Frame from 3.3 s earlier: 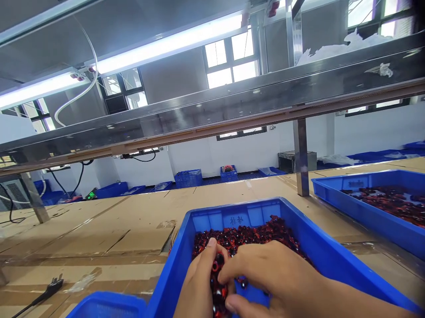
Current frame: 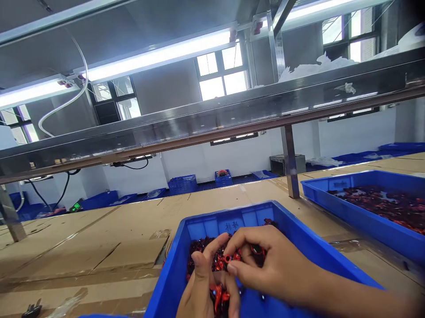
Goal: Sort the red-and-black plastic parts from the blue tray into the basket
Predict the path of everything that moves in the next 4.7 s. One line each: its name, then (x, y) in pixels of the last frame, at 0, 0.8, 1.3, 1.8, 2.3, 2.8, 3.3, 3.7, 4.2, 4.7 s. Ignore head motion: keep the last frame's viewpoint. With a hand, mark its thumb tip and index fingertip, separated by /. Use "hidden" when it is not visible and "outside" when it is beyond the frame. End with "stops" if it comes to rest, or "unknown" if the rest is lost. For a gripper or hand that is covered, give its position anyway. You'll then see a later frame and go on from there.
handful of red-and-black plastic parts: (220, 298) (219, 303) (224, 314) (220, 307) (225, 309) (219, 308) (211, 289) (210, 297) (218, 299) (220, 295)
small bunch of red-and-black plastic parts: (256, 255) (248, 278) (249, 298) (248, 298) (247, 305) (246, 296) (258, 242) (246, 283) (251, 272) (249, 288)
left hand: (194, 248)/(227, 240) (203, 243)/(232, 256) (212, 242)/(236, 250) (207, 241)/(233, 261) (211, 242)/(228, 255) (225, 278)/(223, 255) (216, 252)/(230, 242) (208, 273)/(226, 243) (191, 241)/(227, 245) (193, 239)/(231, 245)
right hand: (229, 268)/(226, 265) (223, 301)/(215, 289) outside/(225, 312) outside/(211, 306) outside/(224, 306) outside/(221, 295) (242, 210)/(240, 229) (216, 312)/(207, 292) (225, 290)/(226, 288) (230, 296)/(219, 290)

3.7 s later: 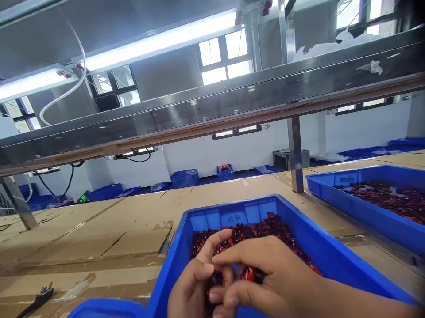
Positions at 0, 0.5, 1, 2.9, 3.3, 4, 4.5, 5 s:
handful of red-and-black plastic parts: (213, 287) (221, 289) (224, 286) hidden hidden hidden hidden hidden
small bunch of red-and-black plastic parts: (251, 275) (256, 264) (255, 280) outside outside outside (243, 290) hidden
left hand: (212, 264)/(230, 235) (194, 232)/(230, 236) (196, 231)/(236, 237) unknown
right hand: (220, 302)/(211, 283) (229, 281)/(230, 279) (235, 287)/(223, 281) outside outside outside (230, 308)/(225, 283) outside/(211, 282)

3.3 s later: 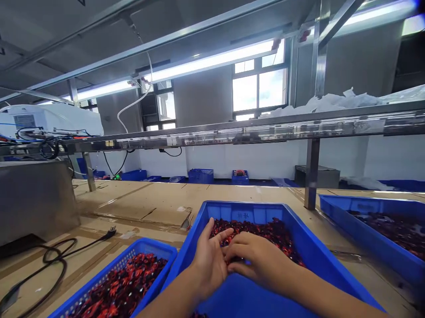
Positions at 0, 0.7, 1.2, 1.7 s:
small bunch of red-and-black plastic parts: (236, 256) (235, 259) (244, 240) hidden
left hand: (214, 219)/(233, 230) (215, 221)/(231, 231) (235, 231)/(236, 247) (229, 227)/(235, 248)
right hand: (229, 268)/(225, 262) (230, 269)/(222, 260) (235, 245)/(234, 236) (235, 260)/(228, 228)

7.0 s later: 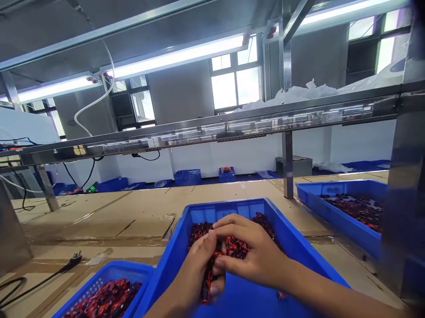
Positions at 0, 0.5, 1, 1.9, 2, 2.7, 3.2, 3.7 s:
handful of red-and-black plastic parts: (209, 276) (206, 274) (208, 279) (204, 271) (202, 269) (198, 270) (194, 270) (187, 271)
left hand: (212, 227)/(220, 252) (207, 234)/(213, 258) (216, 237)/(217, 265) (205, 232)/(219, 252) (200, 228)/(217, 249) (196, 227)/(217, 247) (191, 224)/(215, 223) (204, 234)/(185, 280)
right hand: (217, 263)/(210, 238) (213, 264)/(206, 254) (209, 276)/(221, 264) (212, 272)/(210, 264) (213, 271)/(210, 263) (224, 249)/(219, 248) (213, 250)/(212, 245) (219, 261)/(206, 246)

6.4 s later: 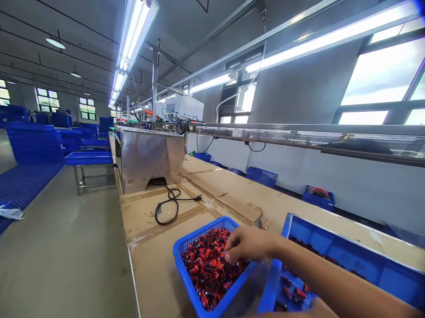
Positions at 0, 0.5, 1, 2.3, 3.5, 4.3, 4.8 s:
right hand: (228, 261)/(229, 262) (219, 262)/(217, 263) outside/(408, 300) outside outside outside outside

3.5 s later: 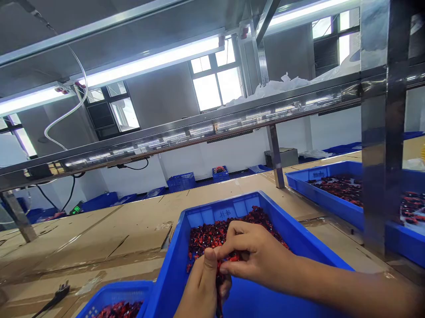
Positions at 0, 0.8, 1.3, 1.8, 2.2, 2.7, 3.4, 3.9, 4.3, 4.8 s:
handful of red-and-black plastic parts: (220, 281) (211, 280) (213, 281) (213, 283) (208, 283) (213, 290) (211, 290) (210, 290) (211, 291) (220, 295)
small bunch of red-and-black plastic parts: (238, 257) hidden hidden (227, 264) (237, 238) (235, 249) (231, 268) (238, 275) (248, 258) (242, 278)
left hand: (210, 245)/(231, 267) (199, 239)/(209, 305) (202, 235)/(221, 292) (204, 234)/(224, 284) (201, 234)/(224, 263) (201, 236)/(230, 249) (198, 237)/(227, 245) (198, 255)/(219, 238) (188, 253)/(221, 237) (196, 259)/(223, 236)
right hand: (222, 268)/(214, 258) (222, 294)/(208, 267) (220, 280)/(206, 257) (223, 284)/(211, 264) (231, 220)/(224, 224) (230, 295)/(211, 292) (232, 275)/(228, 272) (240, 297)/(233, 289) (228, 248)/(227, 258) (232, 304)/(222, 286)

